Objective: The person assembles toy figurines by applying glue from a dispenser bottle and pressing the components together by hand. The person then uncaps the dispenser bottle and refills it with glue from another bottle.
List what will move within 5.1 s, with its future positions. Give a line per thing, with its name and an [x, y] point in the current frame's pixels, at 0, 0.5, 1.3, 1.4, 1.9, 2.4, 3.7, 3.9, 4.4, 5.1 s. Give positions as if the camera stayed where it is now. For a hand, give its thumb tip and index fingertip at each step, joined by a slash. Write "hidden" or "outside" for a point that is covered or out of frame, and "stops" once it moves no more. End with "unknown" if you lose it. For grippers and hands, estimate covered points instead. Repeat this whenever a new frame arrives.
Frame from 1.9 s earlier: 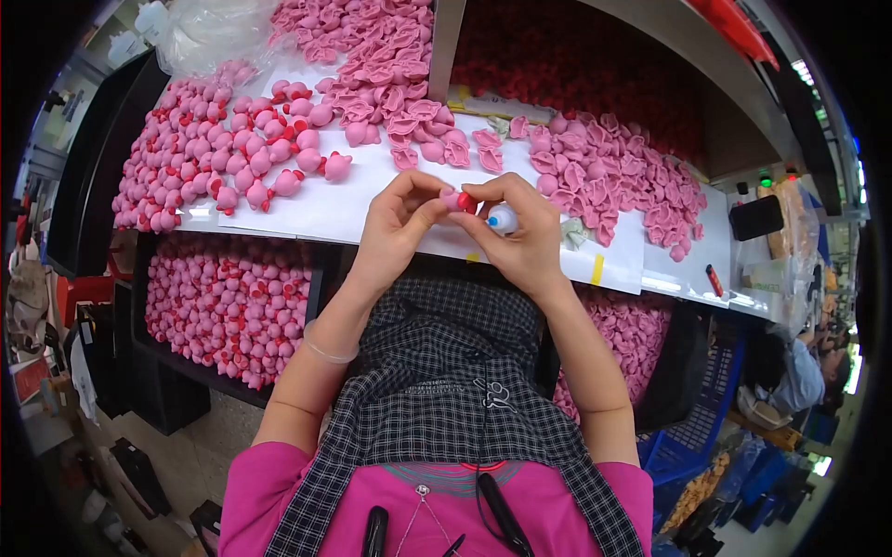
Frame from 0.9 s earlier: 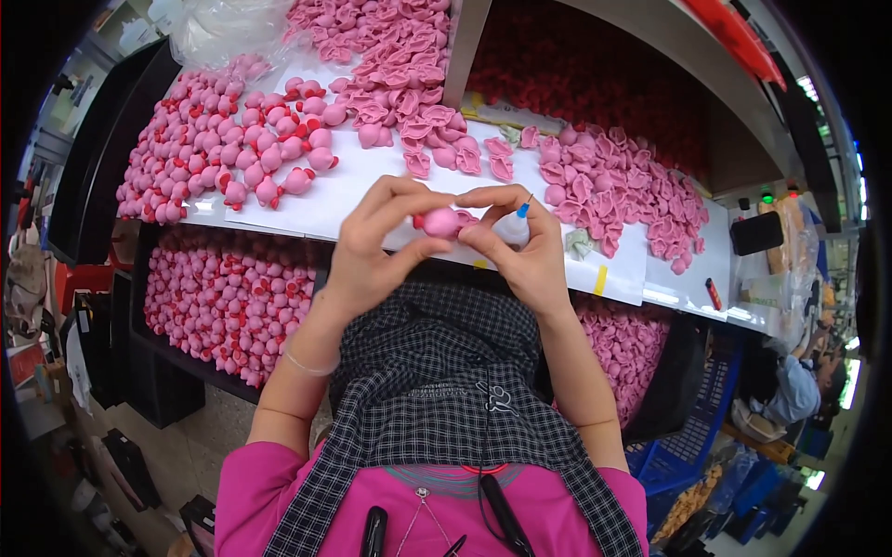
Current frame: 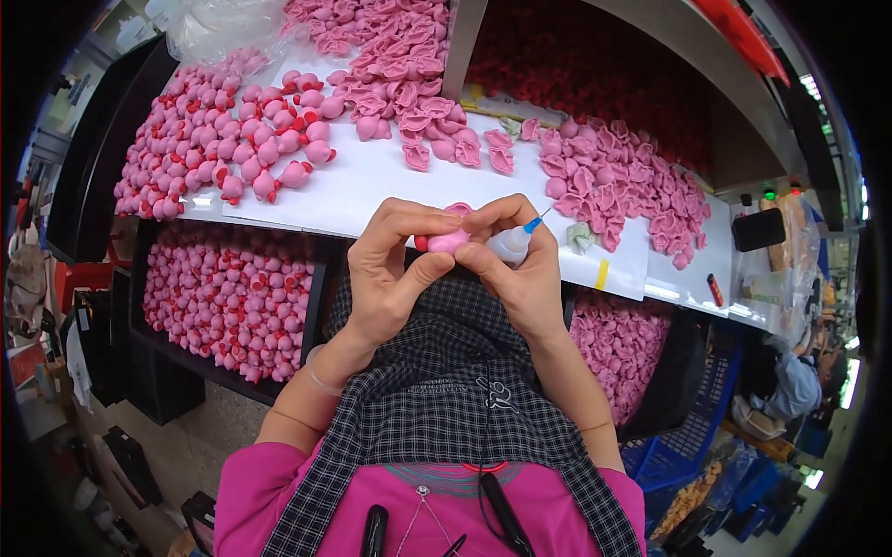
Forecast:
glue dispenser bottle with blue tip: [511, 242] [531, 239] [524, 264] [524, 263] [513, 263] [499, 262] [544, 213] [516, 215] [511, 217] [521, 212]
pink figurine with red feet: [445, 242] [444, 236] [462, 273] [463, 274] [459, 273] [443, 275] [331, 176] stops
left hand: [453, 260]/[450, 221] [455, 259]/[452, 214] [477, 296]/[486, 251] [475, 294]/[484, 253] [469, 287]/[477, 251] [463, 288]/[465, 250] [464, 245]/[458, 171] [470, 240]/[455, 167] stops
right hand: [454, 251]/[474, 221] [487, 244]/[501, 213] [472, 275]/[476, 239] [474, 280]/[474, 247] [470, 270]/[472, 254] [455, 266]/[457, 246] [537, 208]/[539, 201] [504, 212]/[514, 204] [498, 215]/[509, 210] [505, 211]/[517, 205]

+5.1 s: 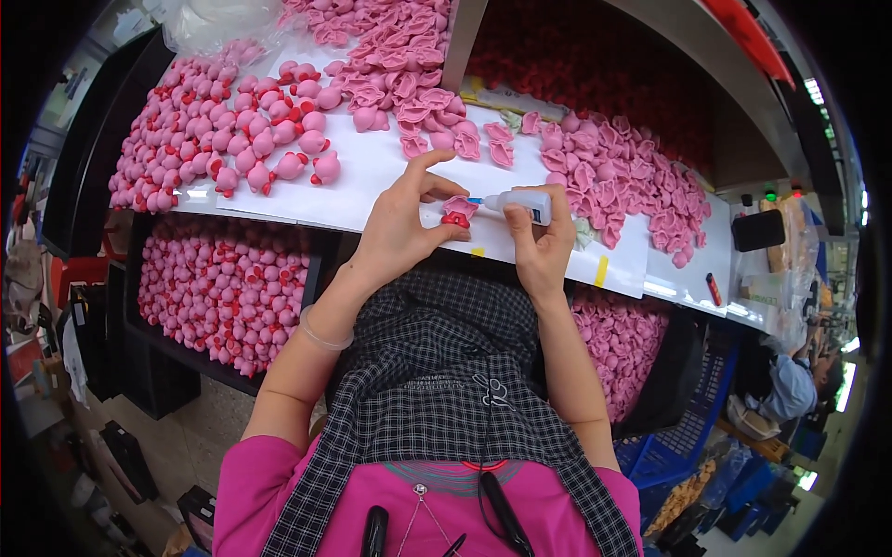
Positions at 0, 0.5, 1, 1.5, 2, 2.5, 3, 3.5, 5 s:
glue dispenser bottle with blue tip: [520, 206] [542, 217] [542, 200] [546, 126] [547, 166] [509, 209] [500, 219] [518, 215] [530, 125]
pink figurine with red feet: [457, 212] [458, 210] [455, 206] [455, 204] [455, 203] [453, 207] [454, 204] [459, 210] [430, 220]
pink domed half shell: hidden hidden hidden hidden [526, 160] [460, 201] [463, 199] [468, 206] hidden
left hand: [467, 235]/[452, 158] [466, 234]/[448, 156] [465, 228]/[447, 156] [464, 224]/[447, 157] [465, 225]/[446, 156] [465, 222]/[448, 155] [461, 219]/[453, 151] [460, 221]/[454, 163] [432, 234]/[437, 202]
right hand: [503, 205]/[516, 199] [526, 213]/[537, 213] [529, 198]/[547, 195] [540, 136]/[543, 119] [525, 167]/[547, 159] [474, 210]/[476, 188] [468, 216]/[467, 192] [472, 218]/[485, 192] [516, 124]/[528, 111]

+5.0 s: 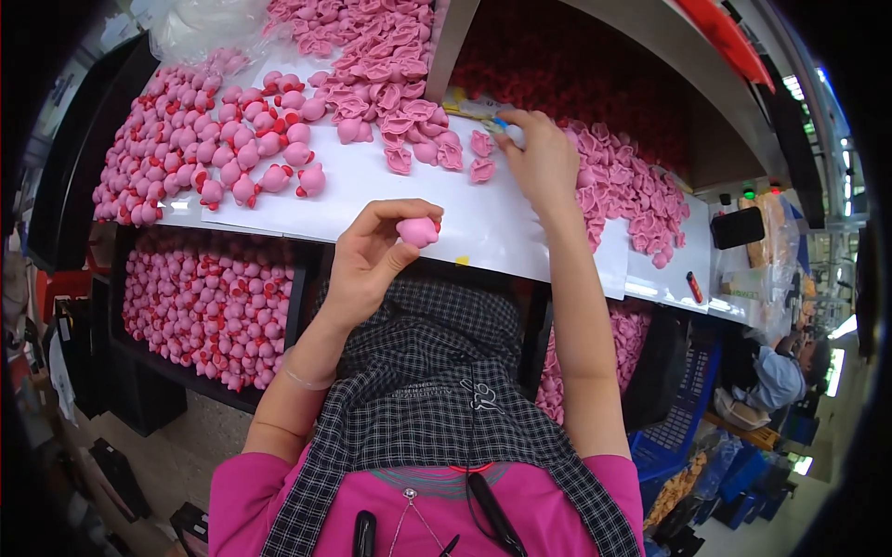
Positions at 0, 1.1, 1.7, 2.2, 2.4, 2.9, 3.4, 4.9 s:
glue dispenser bottle with blue tip: [511, 134] [492, 233] [490, 231] [534, 215] [507, 253] [502, 257] [520, 267] [537, 169]
pink figurine with red feet: [417, 231] [418, 224] [423, 231] [424, 220] [432, 223] [442, 226] [435, 238] [313, 154]
crumpled pale green rag: [492, 127] [439, 203] [441, 207] [502, 185] stops
left hand: [419, 245]/[422, 212] [435, 243]/[423, 209] [424, 238]/[421, 217] [432, 240]/[419, 206] [434, 240]/[428, 207] [447, 241]/[441, 210] [461, 262]/[453, 215] [387, 155]/[397, 130]
right hand: [497, 133]/[509, 120] [447, 217]/[456, 207] [442, 226]/[445, 212] [504, 199]/[505, 181] [459, 239]/[465, 217] [450, 239]/[463, 235] [467, 250]/[474, 239] [512, 167]/[524, 153]

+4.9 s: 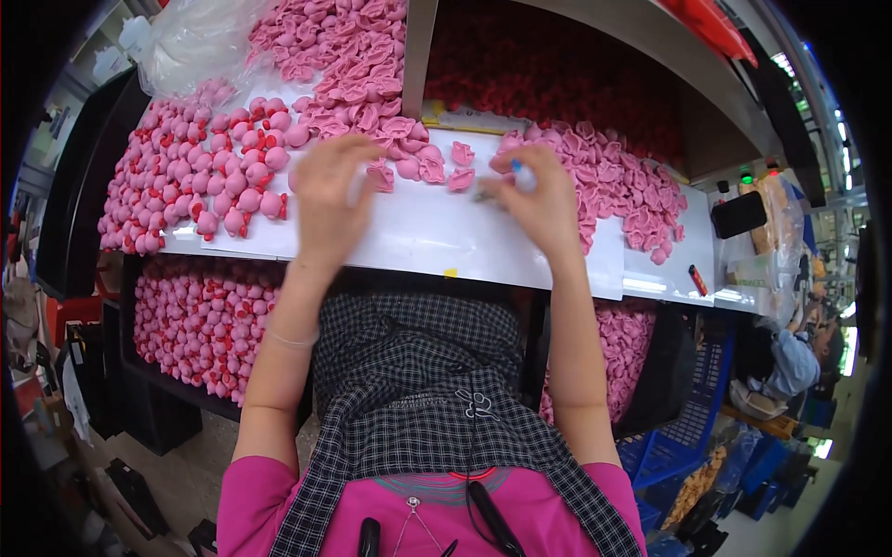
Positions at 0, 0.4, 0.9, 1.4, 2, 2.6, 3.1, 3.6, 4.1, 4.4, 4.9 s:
glue dispenser bottle with blue tip: [523, 175] [500, 84] [495, 207] [490, 222] [484, 224] [486, 230] [489, 205] [480, 214] [474, 214] [471, 214] [495, 209]
pink figurine body shell: [461, 178] [464, 201] [420, 211] [404, 215] [418, 223] [427, 213] stops
red feet piece: hidden hidden [458, 199] [450, 213] [436, 222] [439, 218] [428, 227] stops
left hand: [372, 174]/[378, 150] [459, 209]/[464, 195] [420, 226]/[425, 205] [408, 222]/[409, 207] [419, 230]/[412, 208] [427, 220]/[421, 198] [437, 235]/[413, 187] [437, 237]/[409, 183] stops
right hand: [497, 176]/[508, 161] [477, 91]/[494, 73] [456, 207]/[459, 181] [440, 223]/[443, 203] [430, 245]/[434, 209] [446, 247]/[449, 199] [481, 210]/[482, 200] [458, 219]/[477, 206] [452, 221]/[468, 208] [450, 219]/[465, 206] [474, 211]/[491, 204]

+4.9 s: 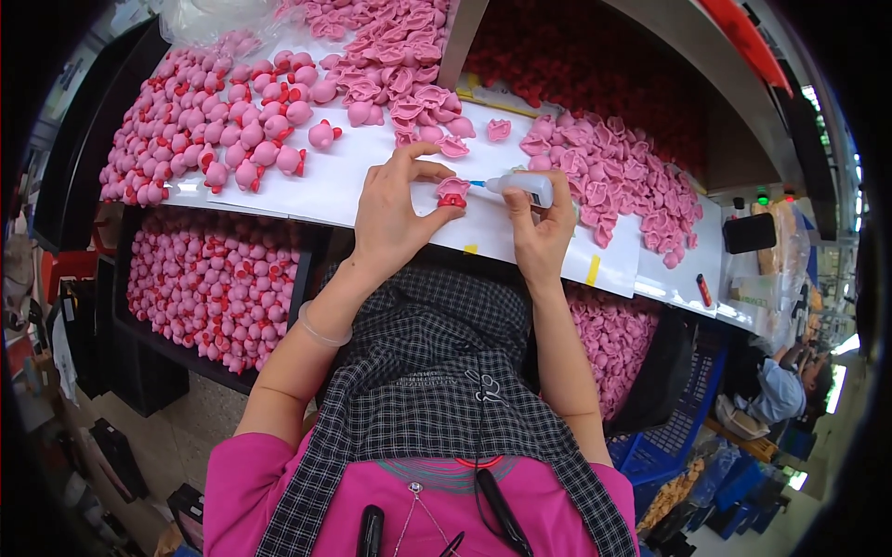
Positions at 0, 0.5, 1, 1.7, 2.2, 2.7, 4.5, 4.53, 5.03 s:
glue dispenser bottle with blue tip: [523, 189] [526, 196] [520, 188] [551, 184] [533, 136] [529, 150] [550, 243] [550, 243] [521, 249]
pink figurine body shell: [452, 189] [452, 188] [450, 189] [451, 188] [455, 187] [456, 186] [485, 245] [486, 244] [456, 228]
crumpled pale green rag: hidden [513, 177] [513, 177] [513, 177] [513, 177] [513, 177] [457, 221] [457, 222] [468, 227]
red feet piece: [452, 202] [451, 201] [450, 201] [449, 201] [453, 201] [455, 200] hidden hidden [474, 231]
pink domed half shell: hidden hidden hidden hidden hidden [509, 153] [488, 245] [489, 244] hidden
left hand: [457, 212]/[436, 150] [457, 212]/[435, 148] [457, 212]/[435, 148] [456, 208]/[436, 149] [457, 209]/[439, 149] [459, 209]/[441, 148] [465, 248]/[470, 236] [465, 248]/[470, 235] [465, 252]/[468, 211]
right hand: [502, 189]/[518, 184] [510, 193]/[525, 191] [501, 188]/[517, 184] [545, 184]/[557, 178] [523, 150]/[533, 129] [506, 163]/[518, 143] [501, 256]/[513, 241] [502, 256]/[513, 241] [467, 249]/[502, 210]

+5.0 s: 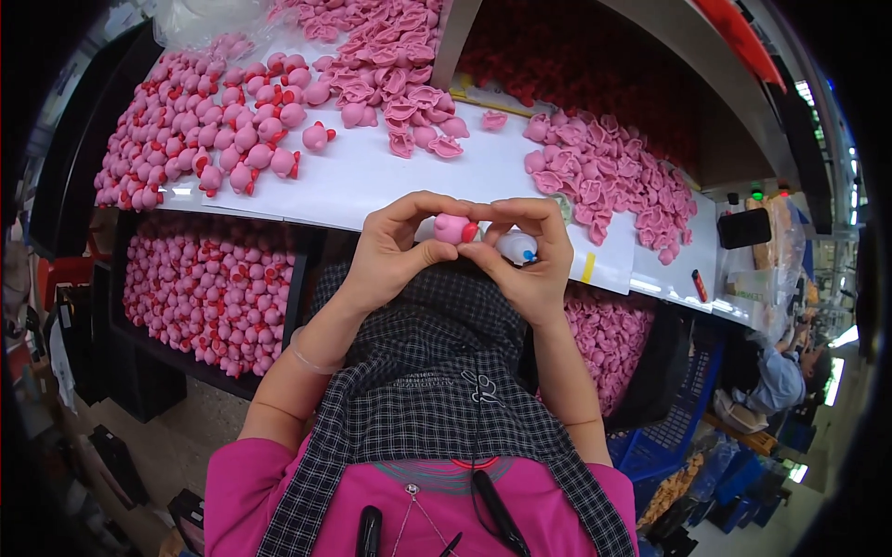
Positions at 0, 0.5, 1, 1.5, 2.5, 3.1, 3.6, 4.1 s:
glue dispenser bottle with blue tip: [517, 248] [502, 237] [594, 257] [613, 229] [494, 72] [586, 126] [510, 187] [509, 202]
pink figurine body shell: [452, 228] [421, 196] [421, 184] [436, 190] [324, 134] stops
pink figurine body shell: [493, 121] [493, 121] [493, 121] [493, 121] [493, 121] [494, 118] [440, 182] [445, 191]
crumpled pale green rag: [466, 227] [472, 231] [567, 235] [552, 205] stops
red feet piece: [470, 231] [441, 195] [435, 182] [448, 190] hidden hidden hidden hidden
red feet piece: hidden hidden hidden hidden hidden [540, 113] [460, 177] [463, 189]
left hand: [461, 252]/[464, 211] [432, 218]/[431, 181] [404, 188]/[429, 168] [417, 191]/[443, 177] [329, 144]/[330, 111] [501, 127]/[497, 109] [441, 185]/[447, 178] [442, 191]/[440, 187]
right hand: [463, 249]/[498, 210] [464, 243]/[484, 211] [567, 251]/[579, 234] [575, 240]/[621, 196] [484, 90]/[486, 69] [546, 107]/[548, 96] [459, 192]/[465, 165] [460, 207]/[467, 176]

